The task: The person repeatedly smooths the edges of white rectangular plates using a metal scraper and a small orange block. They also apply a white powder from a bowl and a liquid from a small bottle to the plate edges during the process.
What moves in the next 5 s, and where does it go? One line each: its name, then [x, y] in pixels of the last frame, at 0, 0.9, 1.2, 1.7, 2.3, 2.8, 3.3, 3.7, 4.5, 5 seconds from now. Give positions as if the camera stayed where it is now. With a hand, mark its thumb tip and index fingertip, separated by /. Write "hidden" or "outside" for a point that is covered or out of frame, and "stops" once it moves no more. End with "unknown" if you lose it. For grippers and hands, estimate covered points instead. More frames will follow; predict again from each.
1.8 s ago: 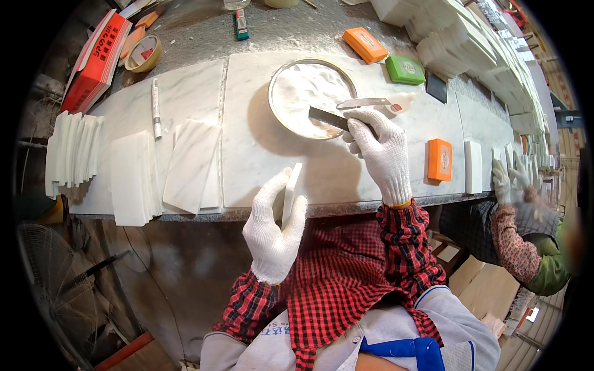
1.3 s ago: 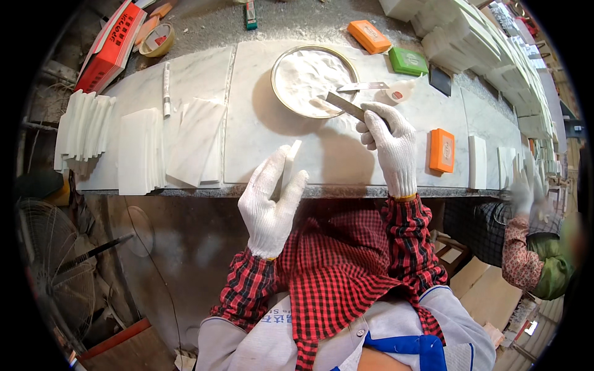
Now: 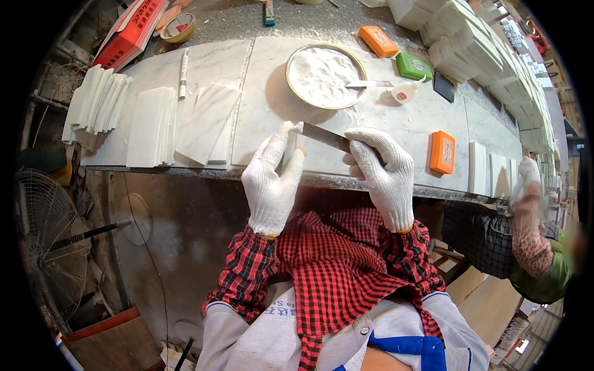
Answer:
flat metal scraper blade: [334, 140] [340, 138] [355, 113] [340, 133] [354, 134] [371, 115] [347, 101] stops
small white squeeze bottle with red label: [405, 93] [405, 93] [405, 93] [405, 93] [405, 93] [405, 93] [405, 93] [414, 97] [356, 141] [356, 141]
left hand: [297, 150]/[285, 124] [299, 150]/[289, 124] [301, 149]/[289, 123] [304, 149]/[291, 124] [303, 149]/[296, 121] [304, 147]/[292, 123] [299, 149]/[288, 124] [301, 150]/[293, 125] [310, 149]/[299, 122] [306, 150]/[299, 121]
right hand: [356, 146]/[349, 135] [361, 146]/[356, 132] [374, 119]/[369, 111] [363, 136]/[354, 123] [376, 135]/[368, 126] [385, 115]/[377, 107] [409, 106]/[413, 99] [414, 102]/[413, 93] [366, 137]/[357, 137] [364, 135]/[355, 132]

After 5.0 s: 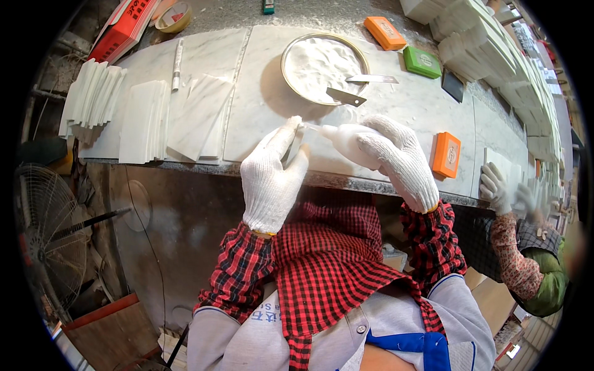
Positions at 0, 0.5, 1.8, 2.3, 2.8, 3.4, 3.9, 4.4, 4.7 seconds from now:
white rectangular marble plate: [295, 145] [295, 144] [296, 145] [296, 141] [299, 136] [295, 111] [299, 78] [305, 87] [306, 130]
flat metal scraper blade: [346, 97] [346, 97] [346, 97] [346, 97] [346, 97] [349, 95] [373, 58] [379, 66] [377, 74]
small white squeeze bottle with red label: [353, 142] [354, 141] [353, 140] [421, 111] [410, 95] stops
left hand: [300, 148]/[294, 117] [300, 147]/[295, 117] [303, 148]/[295, 121] [306, 145]/[299, 123] [305, 143]/[297, 128] [299, 118]/[288, 114] [305, 86]/[290, 79] [308, 87]/[299, 80] [320, 103]/[324, 105]
right hand: [362, 137]/[353, 130] [363, 136]/[355, 129] [361, 133]/[352, 128] [418, 111]/[415, 100] [408, 107]/[423, 97] [360, 91]/[355, 84] [389, 66]/[378, 60] [394, 75]/[384, 69] [393, 83]/[385, 77]

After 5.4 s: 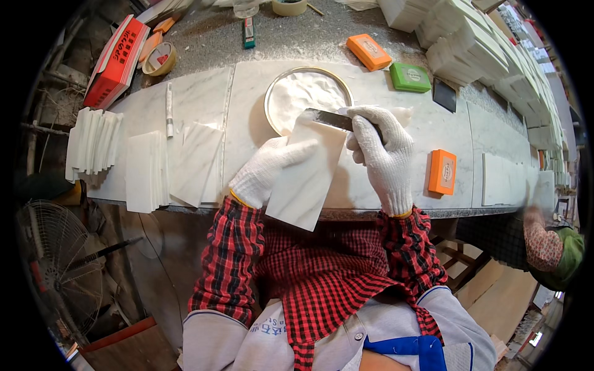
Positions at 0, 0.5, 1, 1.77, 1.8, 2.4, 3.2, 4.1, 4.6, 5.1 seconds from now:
white rectangular marble plate: [307, 173] [338, 166] [299, 177] [302, 180] [300, 181] [301, 176] [301, 175] [307, 170] [333, 224] [336, 229]
flat metal scraper blade: [338, 121] [368, 101] [358, 137] [373, 176] [373, 173] [326, 177] [322, 185] [398, 193] [365, 199] [346, 205]
left hand: [307, 143]/[319, 143] [317, 124]/[348, 132] [303, 193]/[304, 173] [295, 179]/[300, 171] [295, 179]/[298, 170] [288, 171]/[291, 168] [283, 176]/[291, 167] [303, 178]/[301, 164] [334, 212]/[335, 202] [332, 214]/[339, 208]
right hand: [360, 121]/[352, 112] [390, 114]/[390, 103] [359, 140]/[359, 125] [383, 177]/[382, 172] [385, 175]/[383, 170] [341, 161]/[335, 155] [333, 171]/[333, 164] [402, 187]/[396, 199] [369, 207]/[368, 196] [351, 216]/[349, 192]

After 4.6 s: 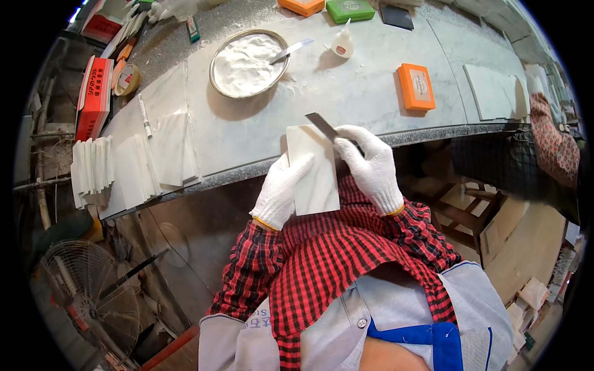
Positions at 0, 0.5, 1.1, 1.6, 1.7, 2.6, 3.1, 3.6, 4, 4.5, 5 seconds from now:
white rectangular marble plate: [314, 171] [319, 176] [317, 179] [321, 176] [321, 176] [254, 141] [246, 152] [247, 148] [249, 144] [246, 149] [246, 150]
flat metal scraper blade: [328, 131] [314, 142] [299, 140] [319, 141] [316, 141] [335, 122] [335, 120] [301, 101] [271, 80] [266, 97] [261, 127]
left hand: [308, 157]/[312, 149] [308, 160]/[318, 155] [309, 158]/[320, 158] [310, 161]/[322, 158] [311, 160]/[322, 158] [255, 156]/[247, 139] [257, 162]/[234, 128] [251, 159]/[236, 133] [251, 157]/[233, 132] stops
right hand: [341, 141]/[339, 131] [327, 156]/[316, 132] [314, 153]/[306, 135] [329, 155]/[322, 128] [325, 157]/[316, 128] [338, 134]/[340, 113] [340, 132]/[341, 111] [314, 107]/[308, 95] [282, 80]/[274, 71] [278, 91]/[268, 87] [278, 126]/[265, 117]

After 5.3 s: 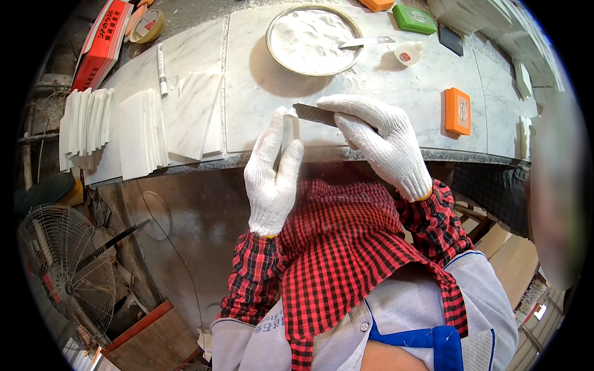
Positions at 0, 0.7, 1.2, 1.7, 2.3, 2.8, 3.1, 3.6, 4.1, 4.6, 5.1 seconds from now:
flat metal scraper blade: [321, 116] [324, 111] [340, 55] [316, 108] [322, 105] [320, 105] [319, 128] [318, 66] [329, 70] stops
small white squeeze bottle with red label: [407, 54] [407, 54] [407, 54] [407, 54] [407, 54] [407, 54] [407, 54] [407, 54] [407, 54] [412, 69] [362, 127]
right hand: [342, 122]/[328, 105] [345, 113]/[328, 102] [356, 63]/[344, 48] [335, 101]/[315, 96] [340, 104]/[323, 96] [344, 106]/[326, 97] [340, 127]/[327, 116] [329, 60]/[317, 50] [418, 81]/[424, 69] [409, 75]/[405, 65] [371, 117]/[357, 119]

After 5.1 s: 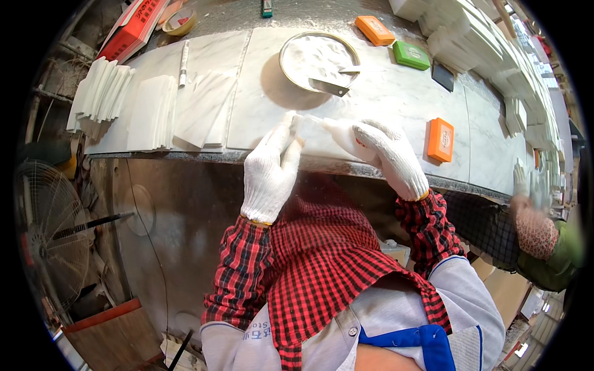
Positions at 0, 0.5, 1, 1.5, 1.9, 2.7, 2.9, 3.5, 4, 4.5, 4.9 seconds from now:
white rectangular marble plate: [291, 137] [291, 137] [292, 137] [292, 137] [292, 138] [293, 140] [293, 138] [297, 125] [297, 123] [288, 98] [292, 72]
flat metal scraper blade: [329, 87] [329, 87] [329, 87] [329, 87] [329, 87] [329, 87] [329, 87] [329, 87] [329, 87] [338, 83] [358, 72]
small white squeeze bottle with red label: [350, 135] [349, 131] [348, 130] [349, 130] [349, 129] [358, 125] [392, 125] [396, 93] [392, 97] stops
left hand: [297, 141]/[289, 116] [297, 141]/[292, 115] [298, 141]/[292, 115] [298, 141]/[293, 117] [298, 142]/[294, 115] [301, 141]/[296, 118] [302, 139]/[296, 115] [301, 137]/[295, 117] [302, 137]/[298, 117] [288, 114]/[290, 89] [288, 81]/[276, 75]
right hand: [358, 128]/[347, 131] [354, 119]/[345, 123] [353, 117]/[344, 121] [352, 119]/[345, 123] [352, 118]/[345, 120] [366, 114]/[357, 114] [396, 114]/[384, 115] [392, 94]/[400, 84] [381, 107]/[390, 90] [352, 87]/[345, 81] [370, 77]/[359, 72]

